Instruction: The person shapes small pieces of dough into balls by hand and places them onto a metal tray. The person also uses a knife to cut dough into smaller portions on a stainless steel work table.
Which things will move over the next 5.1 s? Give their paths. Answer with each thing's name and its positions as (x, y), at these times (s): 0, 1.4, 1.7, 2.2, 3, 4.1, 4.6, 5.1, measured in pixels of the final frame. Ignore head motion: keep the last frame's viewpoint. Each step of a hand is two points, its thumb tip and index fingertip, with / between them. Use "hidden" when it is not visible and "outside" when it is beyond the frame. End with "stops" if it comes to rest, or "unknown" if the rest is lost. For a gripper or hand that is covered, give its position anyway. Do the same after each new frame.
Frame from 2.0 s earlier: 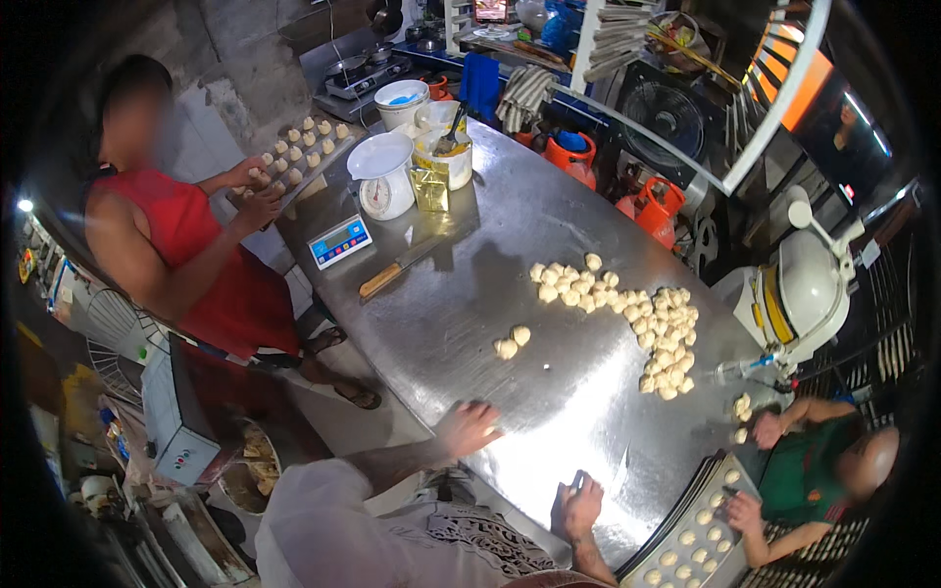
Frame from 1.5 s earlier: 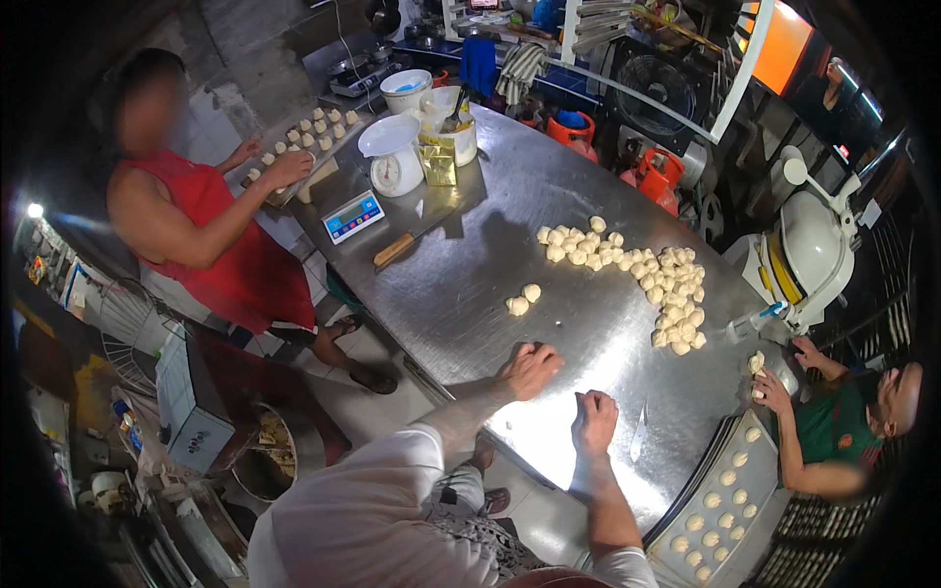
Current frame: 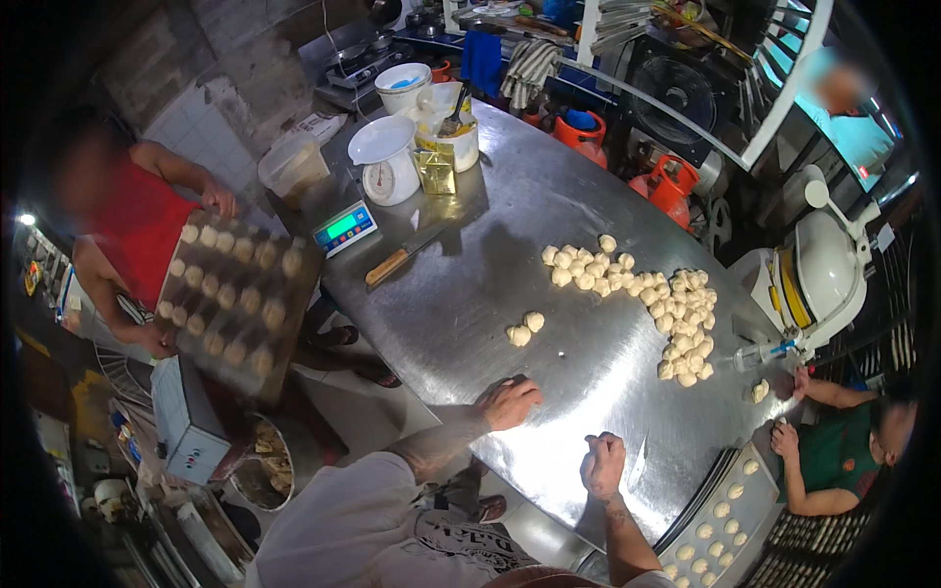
left hand: (526, 407)/(537, 402) (534, 422)/(541, 410) (534, 422)/(541, 410) (537, 422)/(539, 411) (539, 421)/(539, 411) (536, 414)/(537, 405) (528, 398)/(532, 389) (526, 409)/(533, 400)
right hand: (594, 454)/(590, 442) (584, 472)/(594, 458) (585, 470)/(593, 457) (584, 468)/(592, 456) (583, 468)/(589, 458) (586, 459)/(589, 448) (585, 449)/(590, 436) (583, 465)/(579, 454)

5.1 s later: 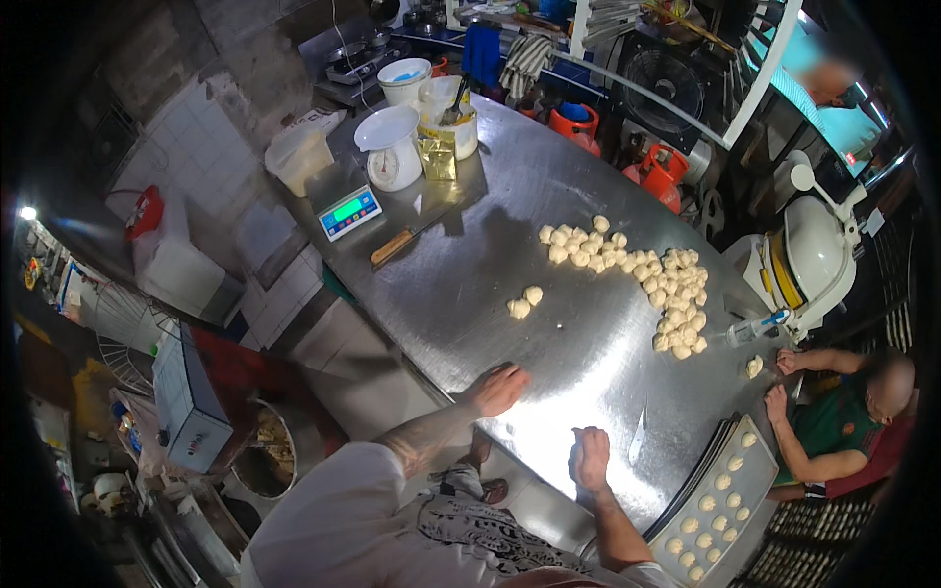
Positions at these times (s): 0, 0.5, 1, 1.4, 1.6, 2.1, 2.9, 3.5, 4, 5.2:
left hand: (528, 383)/(535, 374) (536, 377)/(544, 375) (551, 364)/(556, 360) (552, 367)/(559, 362) (530, 382)/(538, 380) (545, 367)/(550, 364) (545, 361)/(550, 359) (538, 385)/(543, 380) (532, 374)/(538, 373) (560, 385)/(564, 375)
right hand: (585, 437)/(581, 425) (591, 420)/(586, 410) (589, 393)/(589, 383) (589, 397)/(587, 385) (585, 428)/(581, 420) (592, 409)/(590, 400) (592, 398)/(590, 387) (578, 415)/(576, 405) (586, 409)/(585, 398) (627, 448)/(644, 440)

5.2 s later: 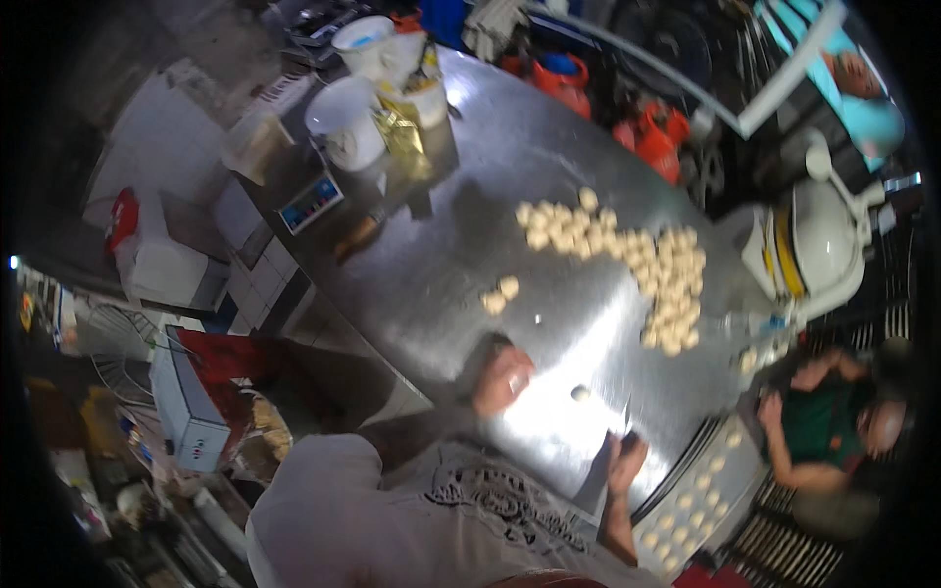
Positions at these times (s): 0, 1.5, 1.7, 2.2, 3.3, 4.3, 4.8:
small steel knife: (626, 422) hidden hidden (589, 467) (582, 386) (520, 353) (542, 404)
left hand: (533, 383)/(537, 374) (571, 406)/(578, 389) (567, 404)/(574, 386) (559, 401)/(571, 368) (566, 404)/(575, 385) (513, 373)/(513, 351) (515, 381)/(512, 352)
right hand: (608, 437)/(625, 429) (594, 444)/(585, 445) (583, 474)/(573, 473) (589, 481)/(584, 472) (583, 422)/(587, 400) (529, 390)/(529, 364) (552, 425)/(551, 400)

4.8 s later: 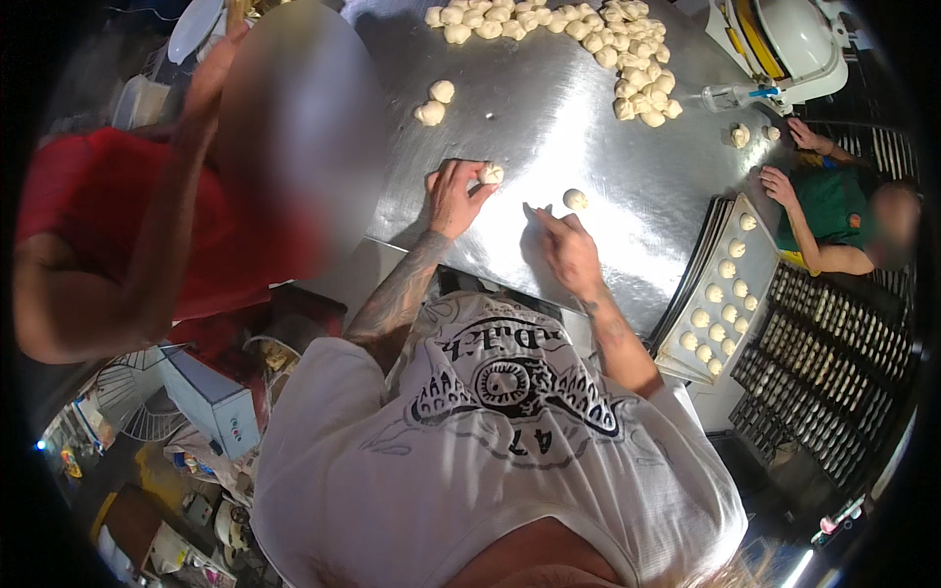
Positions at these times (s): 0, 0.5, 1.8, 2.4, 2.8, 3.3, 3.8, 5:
smooth round dough ball: (491, 173) (495, 183) (757, 297) (702, 334) (702, 334) hidden hidden hidden
smooth round dough ball: (575, 198) hidden (764, 294) (773, 268) (773, 268) hidden hidden hidden
small steel knife: (534, 212) hidden hidden hidden (612, 160) hidden hidden hidden
pair of dough pieces: (435, 103) (435, 103) (435, 103) (435, 103) (435, 103) (473, 87) (645, 147) (645, 147)
handful of dough pieces: (465, 19) (465, 19) (465, 19) (465, 19) (465, 19) (465, 19) (469, 22) (524, 21)
left hand: (496, 194)/(482, 162) (493, 190)/(477, 166) (735, 290)/(742, 269) (720, 287)/(715, 279) (513, 185)/(502, 166) (479, 105)/(469, 83) (458, 48)/(427, 21) (522, 32)/(510, 13)
right hand: (553, 232)/(543, 204) (538, 203)/(541, 182) (760, 295)/(771, 295) (711, 339)/(718, 321) (604, 208)/(623, 185) (487, 98)/(492, 85) (533, 51)/(547, 33) (520, 40)/(550, 27)

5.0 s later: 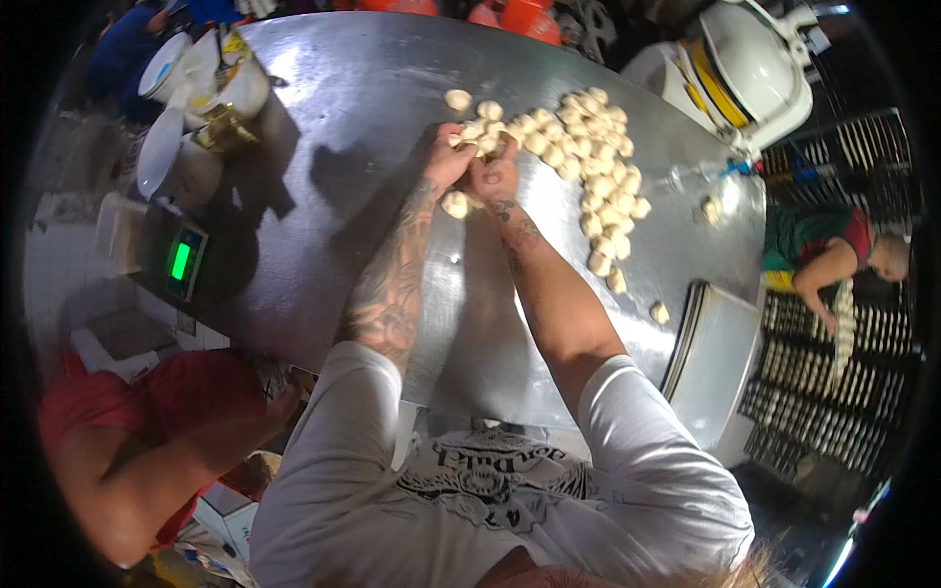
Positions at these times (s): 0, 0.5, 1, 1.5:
handful of dough pieces: (478, 138) (612, 260) stops
left hand: (477, 151)/(464, 129) (553, 226)/(548, 193) (486, 215)/(468, 193) (531, 241)/(524, 227)
right hand: (476, 160)/(504, 139) (638, 246)/(654, 228) (464, 126)/(463, 101) (611, 186)/(620, 172)

